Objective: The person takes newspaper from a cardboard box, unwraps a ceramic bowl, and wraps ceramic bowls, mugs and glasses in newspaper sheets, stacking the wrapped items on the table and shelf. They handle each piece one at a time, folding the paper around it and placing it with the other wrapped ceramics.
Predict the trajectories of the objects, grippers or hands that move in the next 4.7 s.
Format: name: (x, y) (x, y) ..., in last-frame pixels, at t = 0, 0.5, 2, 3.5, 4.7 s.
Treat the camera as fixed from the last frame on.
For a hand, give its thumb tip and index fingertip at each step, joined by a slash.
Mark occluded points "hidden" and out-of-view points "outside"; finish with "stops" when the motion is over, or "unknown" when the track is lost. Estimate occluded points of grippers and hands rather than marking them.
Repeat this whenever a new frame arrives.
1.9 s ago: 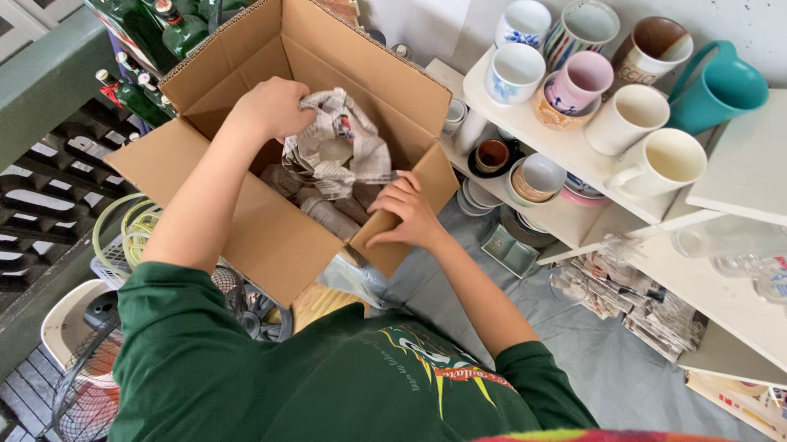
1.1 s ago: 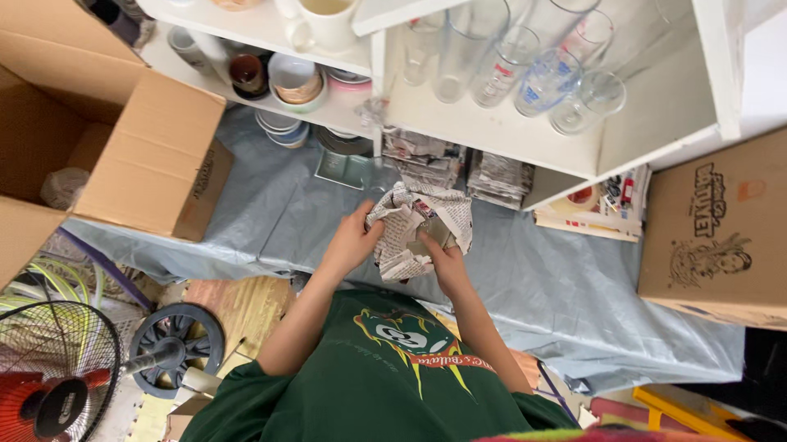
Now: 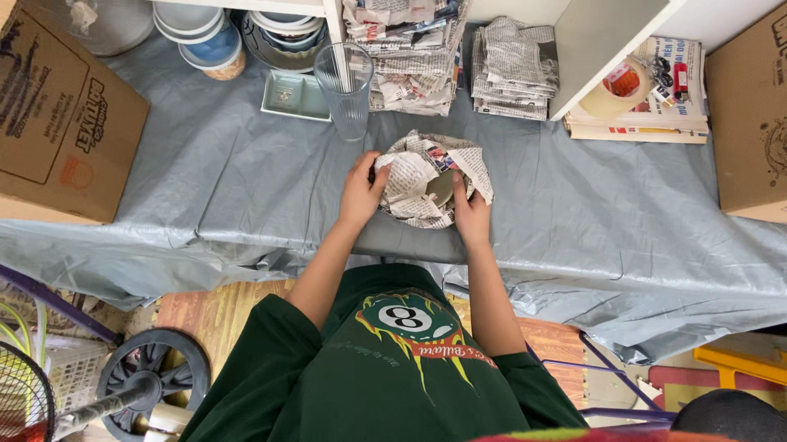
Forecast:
pale green spouted bowl: (439, 187) (448, 178) (429, 173) (152, 109) (170, 109)
large newspaper sheet with red headline: (427, 178) (423, 173) (436, 138) (445, 165) (435, 176)
left hand: (387, 166)/(380, 154) (374, 150)/(370, 144) (388, 209)/(385, 166) (406, 203)/(397, 167) (410, 212)/(414, 197)
right hand: (458, 174)/(455, 169) (474, 167)/(470, 167) (460, 177)/(470, 176) (176, 90)/(186, 105) (441, 255)/(436, 241)

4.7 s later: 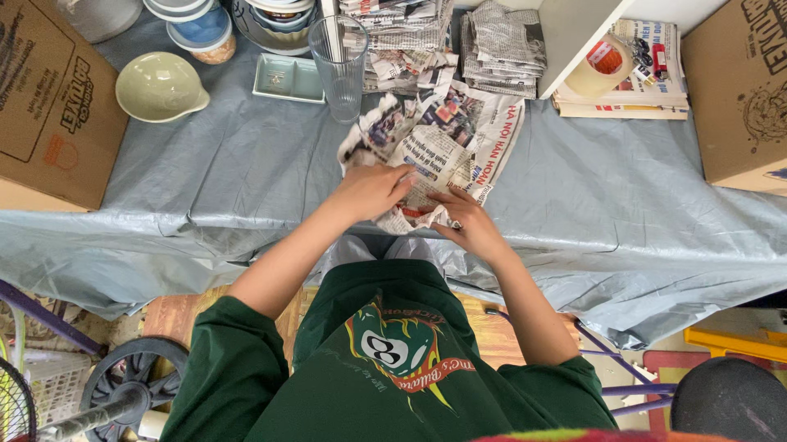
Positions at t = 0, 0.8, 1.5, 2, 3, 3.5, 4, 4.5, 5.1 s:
large newspaper sheet with red headline: (430, 150) (428, 141) (410, 135) (409, 127) (427, 152) (429, 154) (426, 185) (425, 190) (413, 173)
left hand: (407, 187)/(411, 173) (381, 147)/(382, 135) (361, 165)/(348, 123) (398, 186)/(390, 165) (370, 122)/(415, 133) (406, 144)/(406, 146) (385, 162)/(408, 150) (430, 160)/(452, 137) (418, 174)/(415, 166)
right hand: (440, 230)/(434, 216) (471, 138)/(472, 135) (401, 187)/(402, 142) (410, 191)/(402, 164) (474, 138)/(467, 121) (460, 146)/(459, 135) (475, 169)/(457, 163) (465, 177)/(443, 171) (463, 188)/(437, 172)

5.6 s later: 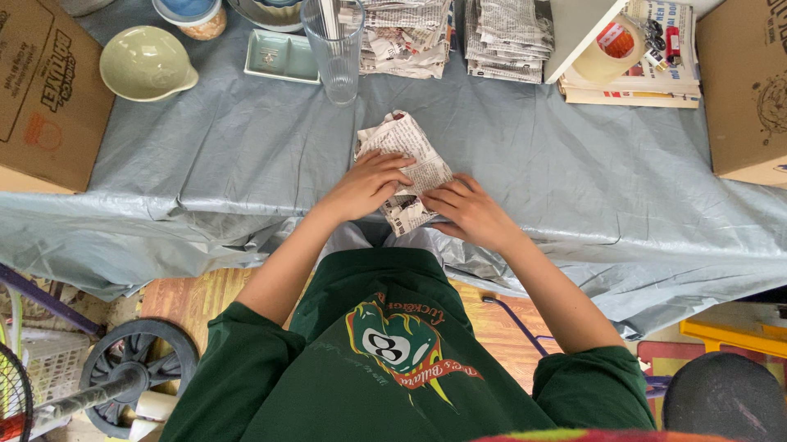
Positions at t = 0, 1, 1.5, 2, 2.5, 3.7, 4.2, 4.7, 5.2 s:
large newspaper sheet with red headline: (402, 169) (382, 150) (372, 156) (385, 151) (502, 42) (497, 40) stops
open cardboard box: (44, 96) (44, 96) (44, 96) (44, 96) (44, 96) (44, 96) (44, 96) (44, 96) outside
left hand: (394, 188)/(407, 185) (373, 158)/(370, 155) (360, 164)/(330, 145) (382, 171)/(367, 139) (383, 152)/(370, 112) (488, 127)/(490, 105) (346, 136)/(353, 125) outside outside
right hand: (438, 230)/(422, 201) (379, 111)/(381, 87) (366, 107)/(370, 79) (392, 123)/(403, 99) (520, 74)/(520, 47) (498, 15)/outside (448, 99)/(448, 74) outside (3, 119)/outside

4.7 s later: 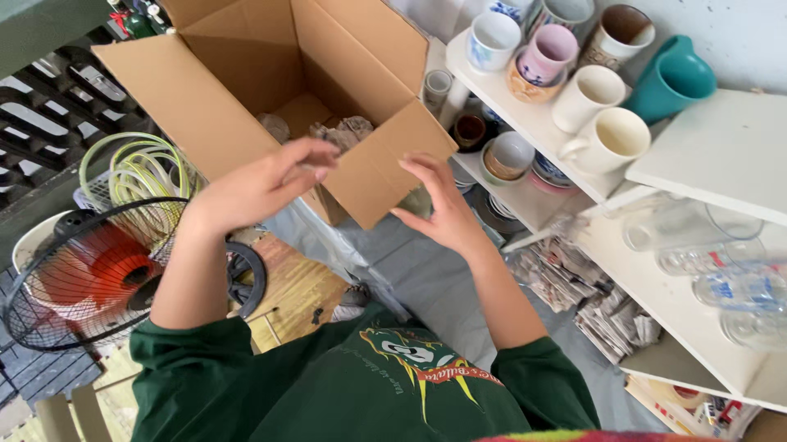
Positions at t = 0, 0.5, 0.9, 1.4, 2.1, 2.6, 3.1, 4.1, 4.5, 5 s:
small newspaper sheet with black headline: (273, 128) hidden hidden hidden (373, 129) (513, 278) (552, 348) (562, 373) (539, 376) (526, 377)
open cardboard box: (289, 98) (298, 102) (291, 115) (280, 117) (285, 101) stops
left hand: (316, 177)/(329, 152) (331, 137)/(326, 121) (301, 147)/(295, 133) (316, 148)/(311, 134) (371, 165)/(367, 136) (486, 291)/(508, 281) (532, 345)/(536, 321) (528, 320)/(536, 315) (520, 300)/(530, 316) (509, 316)/(535, 331)
right hand: (398, 214)/(405, 166) (344, 208)/(358, 175) (340, 221)/(354, 187) (335, 224)/(350, 190) (426, 182)/(383, 144) (519, 293)/(518, 265) (574, 362)/(554, 336) (600, 417)/(576, 410) (559, 390)/(577, 387) (557, 383)/(549, 369)

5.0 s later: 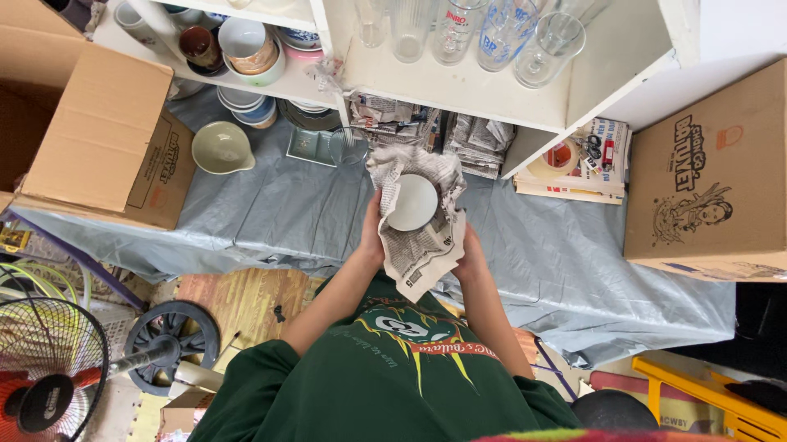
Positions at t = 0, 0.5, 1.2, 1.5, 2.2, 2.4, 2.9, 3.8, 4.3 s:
small white bowl: (411, 201) (368, 205) (305, 154) (319, 104) (333, 85) (334, 81) (332, 90) (272, 50) (255, 16)
small newspaper sheet with black headline: (417, 230) (384, 216) (266, 212) (272, 213) (281, 211) (282, 209) (283, 210) (289, 201) (284, 208)
left hand: (379, 191)/(410, 189) (330, 204)/(357, 197) (210, 219)/(229, 202) (219, 210)/(240, 194) (229, 199)/(250, 187) (232, 198)/(253, 186) (232, 197)/(256, 186) (238, 186)/(260, 174) (228, 197)/(250, 186)
right hand: (453, 218)/(441, 212) (388, 219)/(392, 218) (324, 164)/(327, 175) (319, 113)/(329, 123) (329, 91)/(330, 99) (329, 86)/(330, 94) (332, 98)/(331, 106) (295, 63)/(296, 79) (272, 5)/(261, 23)

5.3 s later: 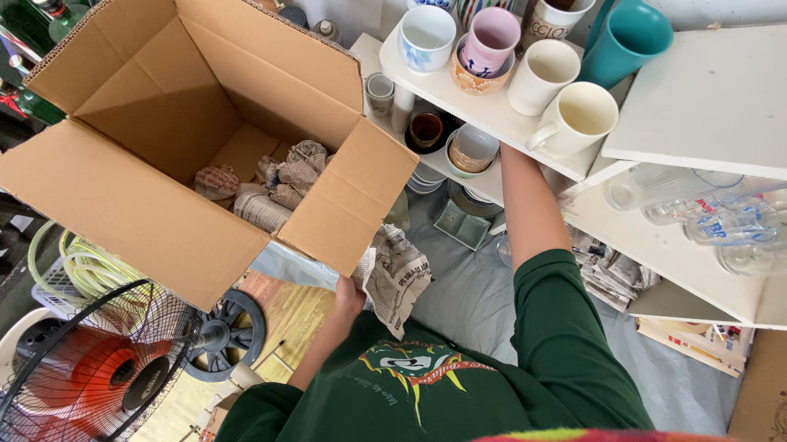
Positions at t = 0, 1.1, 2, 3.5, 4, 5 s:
small newspaper sheet with black headline: (393, 276) (507, 326) (528, 315) (526, 319) (509, 316) (504, 306)
left hand: (346, 247)/(365, 240) (477, 288)/(488, 277) (485, 296)/(486, 288) (483, 309)/(480, 287) (486, 331)/(480, 302) (482, 309)/(478, 283)
right hand: (496, 71)/(503, 66) (539, 324)/(539, 318) (565, 339)/(592, 340) (481, 329)/(501, 307) (489, 354)/(490, 339) (524, 318)/(544, 312)

